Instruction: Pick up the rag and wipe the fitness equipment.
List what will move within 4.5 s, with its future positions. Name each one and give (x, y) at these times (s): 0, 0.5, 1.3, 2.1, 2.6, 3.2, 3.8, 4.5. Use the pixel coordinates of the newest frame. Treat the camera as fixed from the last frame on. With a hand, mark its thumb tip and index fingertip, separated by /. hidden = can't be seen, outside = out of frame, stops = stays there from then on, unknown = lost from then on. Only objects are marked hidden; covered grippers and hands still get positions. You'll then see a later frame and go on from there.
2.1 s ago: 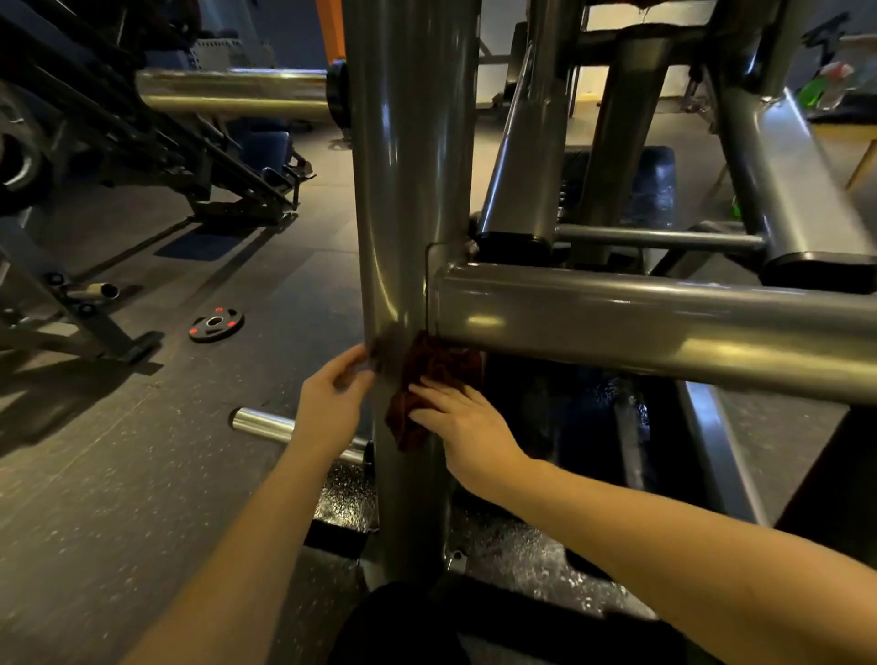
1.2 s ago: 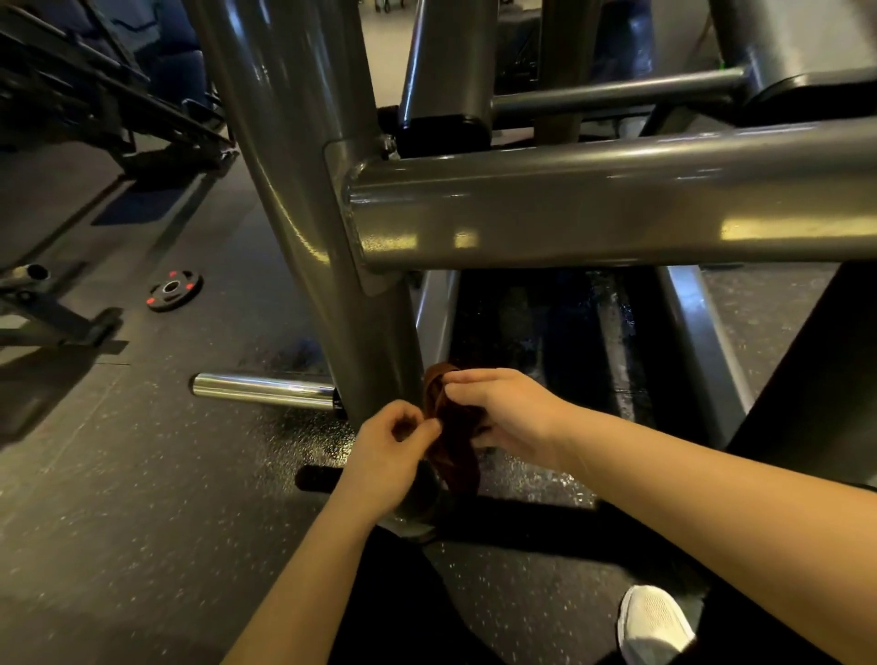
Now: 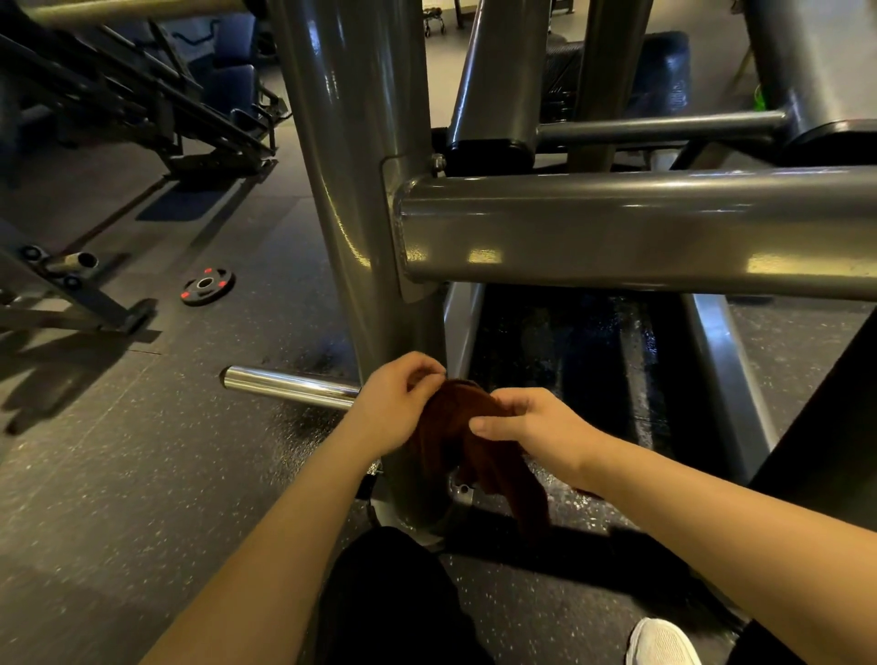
dark red rag: (473, 446) (490, 439) (453, 443) (397, 312) (390, 311) (396, 329) (435, 449) (435, 458)
left hand: (442, 376)/(447, 370) (467, 430)/(484, 445) (428, 415)/(429, 401) (365, 306)/(346, 276) (357, 316)/(343, 284) (357, 335)/(340, 311) (382, 408)/(360, 380) (383, 412)/(363, 390)
right hand: (472, 423)/(468, 425) (496, 399)/(486, 402) (476, 439)/(488, 441) (387, 313)/(392, 294) (372, 306)/(429, 291) (383, 329)/(424, 301) (407, 465)/(436, 441) (405, 479)/(430, 451)

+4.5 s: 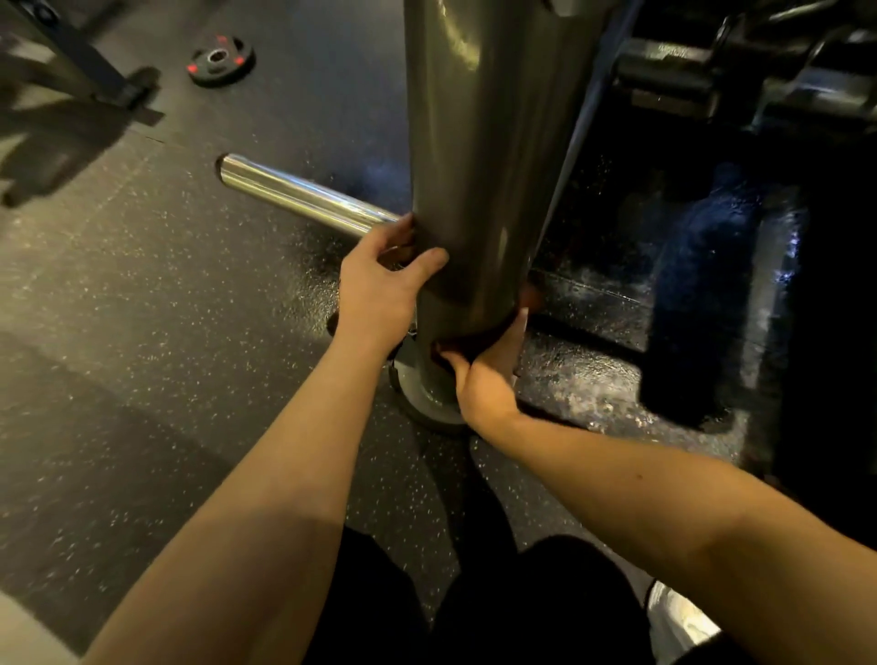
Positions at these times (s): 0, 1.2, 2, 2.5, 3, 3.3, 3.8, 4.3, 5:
dark red rag: (486, 333) (494, 289) hidden hidden hidden hidden hidden outside outside
left hand: (439, 255)/(412, 217) (507, 202)/(493, 167) unknown
right hand: (445, 350)/(480, 323) (526, 225)/(499, 181) unknown

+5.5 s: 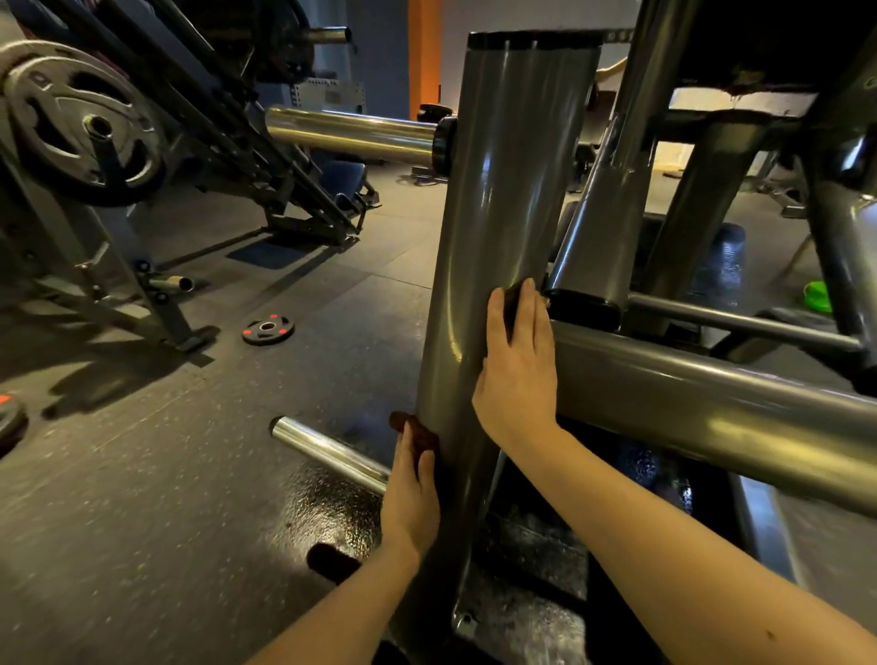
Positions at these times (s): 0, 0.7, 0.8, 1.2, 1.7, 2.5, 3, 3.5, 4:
dark red rag: (417, 435) (407, 486) (406, 487) (407, 422) (401, 521) (390, 535) (390, 553) (431, 452) (635, 61)
left hand: (429, 448)/(415, 416) (419, 496)/(408, 469) (421, 500)/(408, 473) (408, 431)/(415, 420) (412, 525)/(396, 508) (387, 543)/(400, 538) (391, 557)/(401, 553) (394, 414)/(415, 431) outside/(604, 7)
right hand: (483, 363)/(503, 288) (446, 472)/(503, 451) (446, 474)/(496, 463) (448, 473)/(502, 452) (443, 499)/(495, 485) (430, 516)/(489, 506) (428, 516)/(486, 508) (475, 444)/(477, 457) (640, 43)/(611, 127)

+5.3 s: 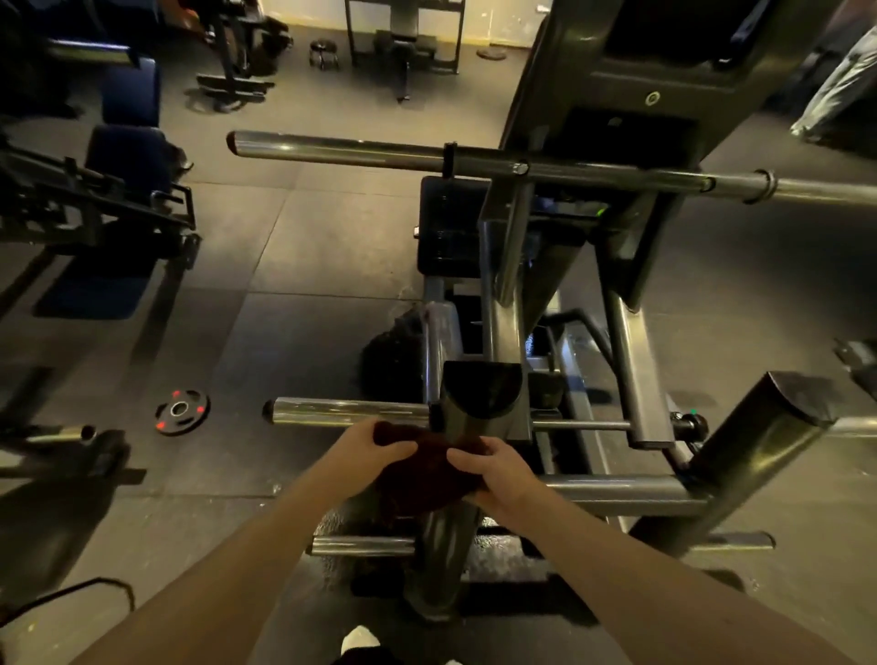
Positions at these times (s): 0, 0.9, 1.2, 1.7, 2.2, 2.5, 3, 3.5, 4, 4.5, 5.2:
dark red rag: (425, 470) (413, 387) (365, 398) (365, 401) (388, 409) (334, 410) (387, 415) (333, 391) (324, 418) (355, 404) (290, 413)
left hand: (417, 446)/(410, 433) (363, 393)/(364, 392) (313, 403)/(324, 401) (294, 408)/(304, 402) (293, 408)/(303, 399) (293, 411)/(301, 401) (293, 408)/(303, 399) (277, 402)/(285, 402) (267, 406)/(273, 400) (264, 408)/(281, 394) (268, 388)/(280, 390)
right hand: (445, 458)/(450, 445) (401, 391)/(416, 380) (318, 402)/(336, 404) (326, 401)/(364, 404) (381, 396)/(412, 397) (313, 402)/(351, 393) (385, 404)/(417, 399) (320, 393)/(329, 393) (321, 387)/(328, 399) (355, 398)/(366, 390) (290, 403)/(323, 421)

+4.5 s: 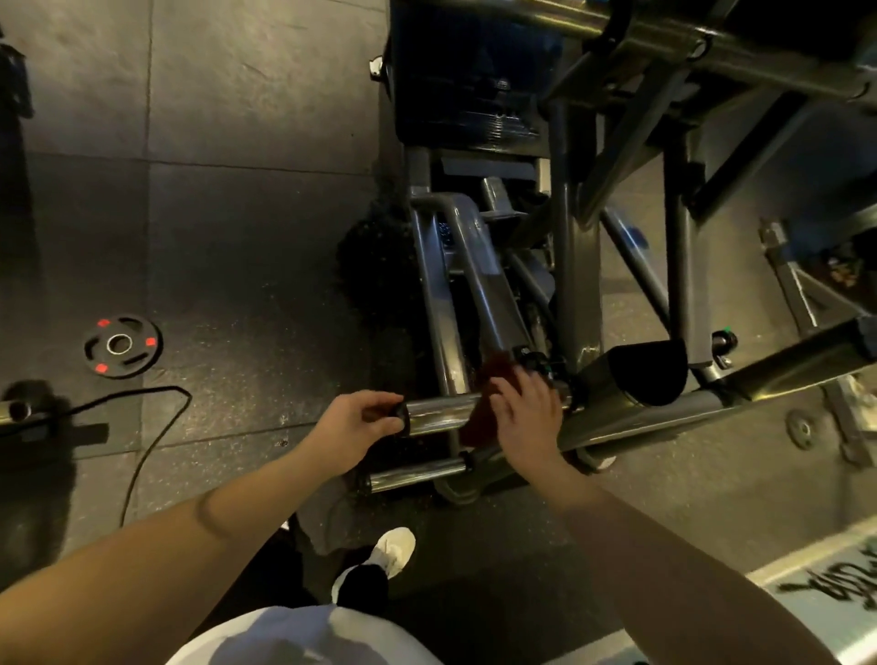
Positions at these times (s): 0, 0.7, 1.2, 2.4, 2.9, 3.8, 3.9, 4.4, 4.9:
dark red rag: (493, 398) (423, 423) (452, 390) (428, 519) (454, 464) (400, 467) (384, 472) (407, 490) (422, 453)
left hand: (396, 425)/(403, 399) (396, 401)/(405, 397) (399, 417)/(409, 394) (423, 506)/(425, 496) (406, 479)/(404, 469) (374, 483)/(367, 480) (369, 484)/(368, 481) stops
right hand: (499, 394)/(496, 376) (429, 415)/(464, 426) (446, 387)/(434, 380) (449, 522)/(450, 510) (447, 469)/(453, 458) (391, 471)/(389, 462) (376, 482)/(374, 468) (392, 486)/(414, 477) (411, 463)/(408, 456)

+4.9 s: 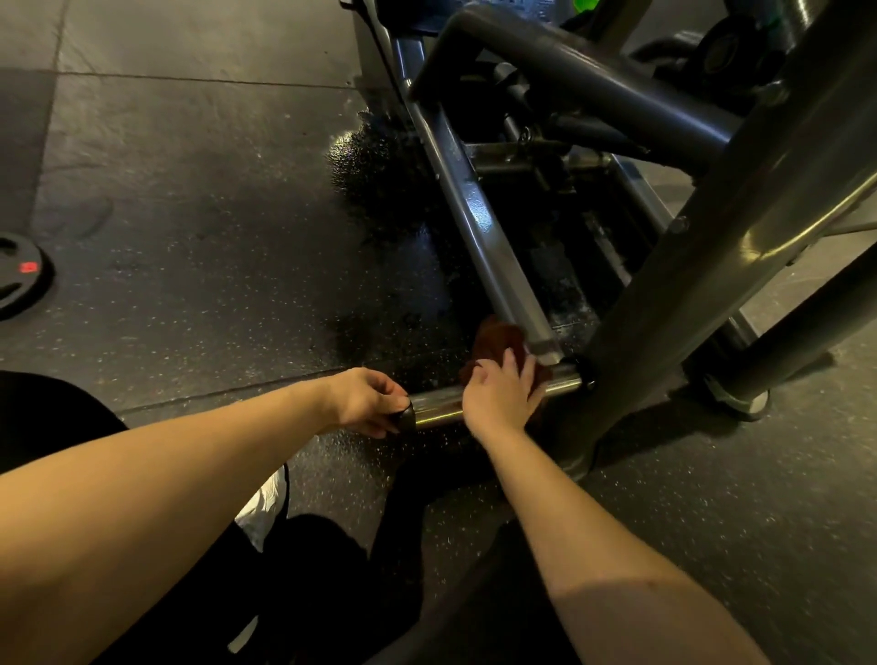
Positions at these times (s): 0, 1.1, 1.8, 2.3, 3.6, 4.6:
dark red rag: (500, 350) (392, 393) hidden hidden outside outside
left hand: (401, 406)/(406, 405) (348, 388)/(381, 377) unknown
right hand: (484, 368)/(474, 366) (426, 381)/(401, 401) unknown

